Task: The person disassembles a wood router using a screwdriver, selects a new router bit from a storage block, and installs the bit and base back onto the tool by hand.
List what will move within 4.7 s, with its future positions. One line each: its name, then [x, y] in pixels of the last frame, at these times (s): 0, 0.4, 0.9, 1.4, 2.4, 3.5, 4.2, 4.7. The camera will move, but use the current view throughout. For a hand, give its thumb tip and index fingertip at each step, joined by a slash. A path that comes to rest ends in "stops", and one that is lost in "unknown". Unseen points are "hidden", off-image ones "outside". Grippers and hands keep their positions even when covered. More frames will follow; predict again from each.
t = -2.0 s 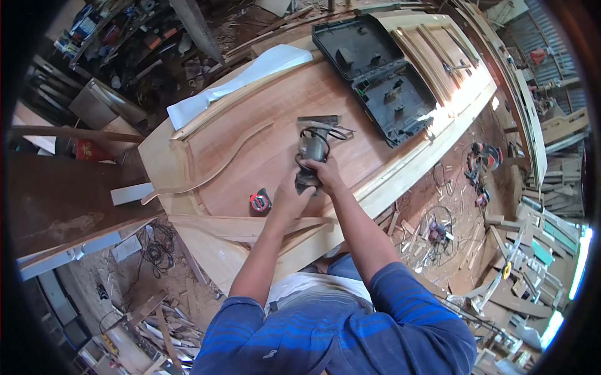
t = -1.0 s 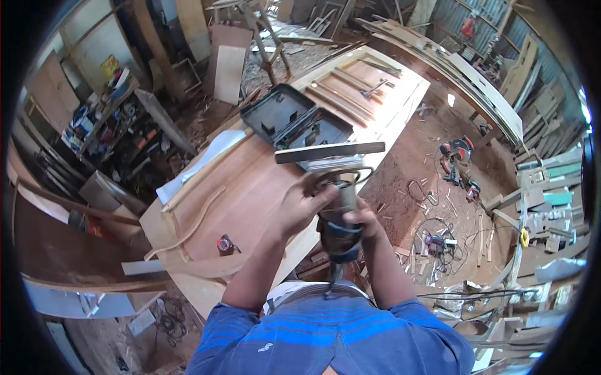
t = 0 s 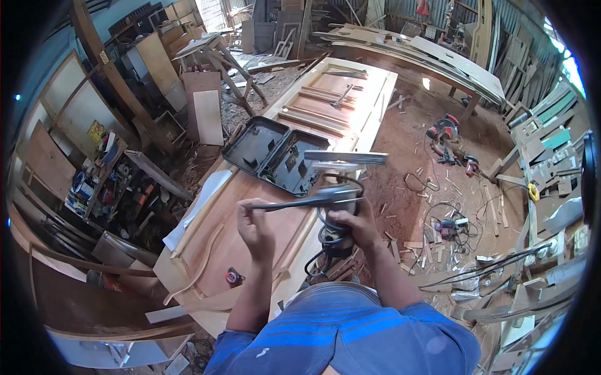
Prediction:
cylindrical trim router motor with cord: [339, 214] [357, 216] [362, 213] [352, 195] [348, 194] [360, 202] [324, 216] [216, 255]
clear router base with edge guide: [342, 164] [360, 163] [363, 165] [325, 159] [310, 161] [328, 174] [315, 183] [180, 243]
left hand: [257, 202]/[261, 206] [283, 202]/[286, 218] [341, 217]/[349, 164] [350, 169]/[331, 150] [325, 175]/[311, 149] [353, 190]/[335, 153] [345, 229]/[306, 182] [203, 242]/[195, 236]
right hand: [334, 215]/[337, 191] [365, 224]/[344, 188] [352, 222]/[364, 176] [366, 225]/[379, 201] [326, 266]/[325, 264] [356, 229]/[356, 192] [318, 240]/[317, 209] [292, 266]/[288, 259]

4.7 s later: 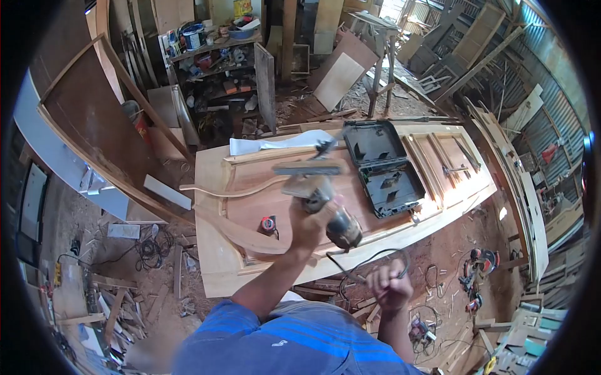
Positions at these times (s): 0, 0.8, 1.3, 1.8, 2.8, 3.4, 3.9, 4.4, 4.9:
cylindrical trim router motor with cord: [336, 221] [276, 294] [230, 313] [210, 246] [229, 179] [216, 121] [210, 71] [210, 65] [217, 60]
clear router base with edge guide: [308, 180] [272, 246] [235, 282] [222, 221] [246, 161] [233, 108] [217, 62] [216, 55] [222, 55]
thin wavy wooden strip: [239, 194] [239, 194] [239, 194] [239, 194] [240, 195] [269, 166] [269, 166] hidden hidden
left hand: [337, 201]/[329, 187] [279, 279]/[285, 261] [231, 313]/[231, 287] [144, 244]/[150, 235] [202, 188]/[209, 185] [216, 116]/[229, 122] [212, 64]/[221, 69] [210, 58]/[219, 62] [217, 55]/[225, 60]
right hand: [396, 283]/[394, 275] [260, 317]/[281, 287] [219, 321]/[225, 312] [205, 243]/[209, 246] [221, 179]/[226, 183] [207, 117]/[214, 121] [200, 74]/[215, 74] [219, 50]/[227, 48] [230, 23]/[234, 21]

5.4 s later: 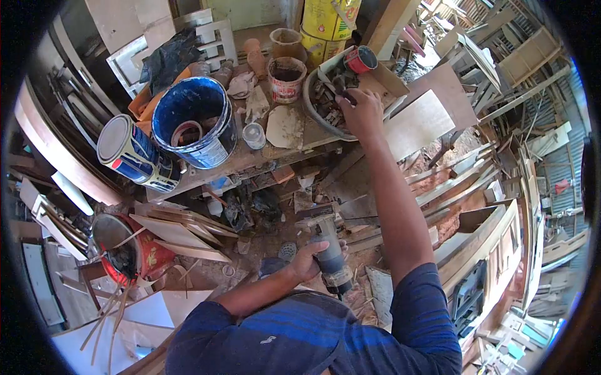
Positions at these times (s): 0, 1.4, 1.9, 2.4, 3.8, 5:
cylindrical trim router motor with cord: [331, 260] [375, 310] [378, 304] [394, 336] outside outside
clear router base with edge guide: [318, 218] [394, 282] [398, 277] [416, 316] outside outside
green-handled screwdriver: hidden hidden hidden [313, 238] outside hidden
small wrench with cord loop: [344, 95] hidden hidden hidden outside outside
left hand: [324, 242]/[340, 240] [254, 164]/[251, 164] [258, 161]/[258, 163] [307, 247]/[315, 240] outside outside
right hand: [341, 98]/[349, 92] [370, 310]/[379, 303] [372, 305]/[381, 299] [388, 337]/[398, 329] outside outside

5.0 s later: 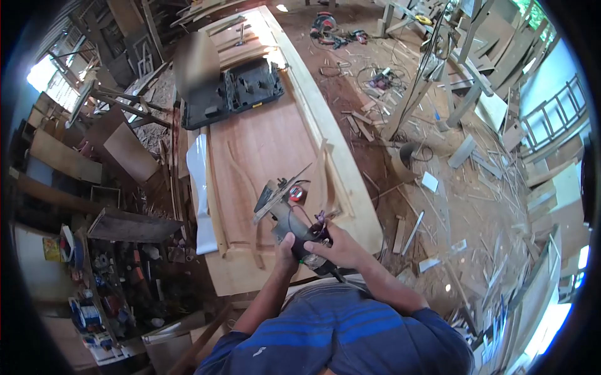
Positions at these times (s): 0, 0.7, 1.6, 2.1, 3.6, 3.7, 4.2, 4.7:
cylindrical trim router motor with cord: [305, 244] [393, 222] [477, 149] [423, 101] [314, 75] [313, 74] [312, 84] [310, 86]
clear router base with edge guide: [277, 200] [360, 183] [456, 111] [388, 73] [278, 87] [276, 85] [270, 94] [264, 92]
green-handled screwdriver: hidden hidden hidden [422, 74] [292, 106] [292, 106] [296, 100] [304, 37]
small wrench with cord loop: [320, 225] [445, 172] [484, 107] [431, 60] [275, 87] [276, 85] [282, 75] [282, 75]
larger dark open-end wrench: hidden [460, 173] [518, 99] hidden [276, 71] [280, 69] [306, 62] [306, 62]
left hand: [288, 233]/[299, 222] [393, 213]/[376, 201] [473, 145]/[465, 128] [410, 93]/[398, 81] [303, 81]/[296, 85] [300, 78]/[292, 84] [299, 91]/[290, 91] [293, 91]/[283, 90]
right hand: [307, 246]/[315, 227] [417, 182]/[416, 185] [468, 123]/[466, 131] [412, 62]/[413, 69] [281, 101]/[271, 95] [283, 98]/[271, 91] [298, 98]/[295, 105] [309, 33]/[298, 37]

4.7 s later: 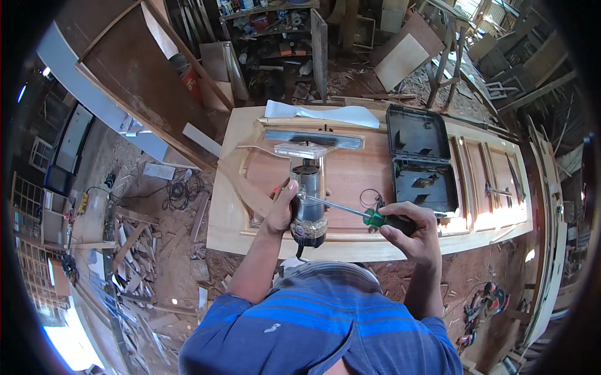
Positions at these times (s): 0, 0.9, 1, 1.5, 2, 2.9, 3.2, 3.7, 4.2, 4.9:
cylindrical trim router motor with cord: [309, 208] [310, 218] [309, 218] [308, 221] [306, 225] [296, 223] [286, 220] [265, 213] [257, 211] [325, 200]
clear router base with edge guide: [307, 151] [310, 164] [311, 163] [304, 164] [301, 165] [292, 164] [285, 163] [267, 161] [258, 162] [297, 146]
green-handled screwdriver: [370, 217] [379, 231] [379, 231] [380, 222] [373, 228] [359, 220] [348, 208] [319, 206] [339, 201] [321, 203]
left hand: [292, 179]/[318, 179] [305, 207]/[313, 182] [306, 206]/[312, 181] [300, 201]/[311, 189] [294, 201]/[309, 194] [284, 196]/[300, 195] [274, 193]/[292, 193] [257, 188]/[271, 184] [249, 193]/[265, 185] [308, 171]/[309, 162]
right hand: [381, 229]/[384, 213] [395, 226]/[384, 230] [391, 235]/[385, 225] [401, 227]/[406, 207] [398, 237]/[405, 208] [382, 228]/[390, 195] [366, 220]/[378, 186] [328, 210]/[336, 191] [342, 206]/[344, 201] [320, 230]/[325, 210]

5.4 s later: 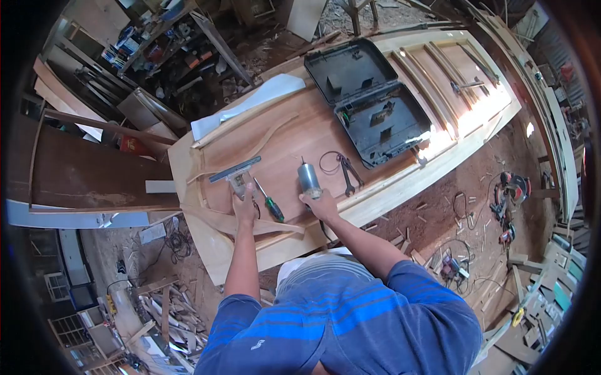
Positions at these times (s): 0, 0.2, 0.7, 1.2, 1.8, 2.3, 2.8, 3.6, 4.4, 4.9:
clear router base with edge guide: [238, 176] [249, 183] [254, 193] stops
small wrench with cord loop: [352, 171] [352, 171] [350, 168] [363, 157] [378, 93] [329, 169] [320, 170] [321, 170] [329, 173] [329, 173]
larger dark open-end wrench: [347, 178] [347, 178] [347, 178] [347, 178] [347, 178] hidden hidden hidden [368, 166] [353, 146]
left hand: [251, 185]/[246, 187] [263, 192]/[247, 193] [269, 206]/[249, 208] [341, 173]/[335, 164] [315, 177]/[292, 164] [317, 189]/[306, 168] [320, 177]/[312, 166] [320, 178]/[309, 165] [323, 171]/[308, 167] [323, 173]/[307, 168]
right hand: [301, 197]/[320, 195] [298, 198]/[319, 193] [352, 180]/[358, 173] [375, 150]/[375, 150] [373, 76]/[360, 67] [336, 167]/[331, 167] [322, 169]/[318, 168] [325, 167]/[321, 168] [373, 160]/[374, 157] [365, 137]/[360, 135]

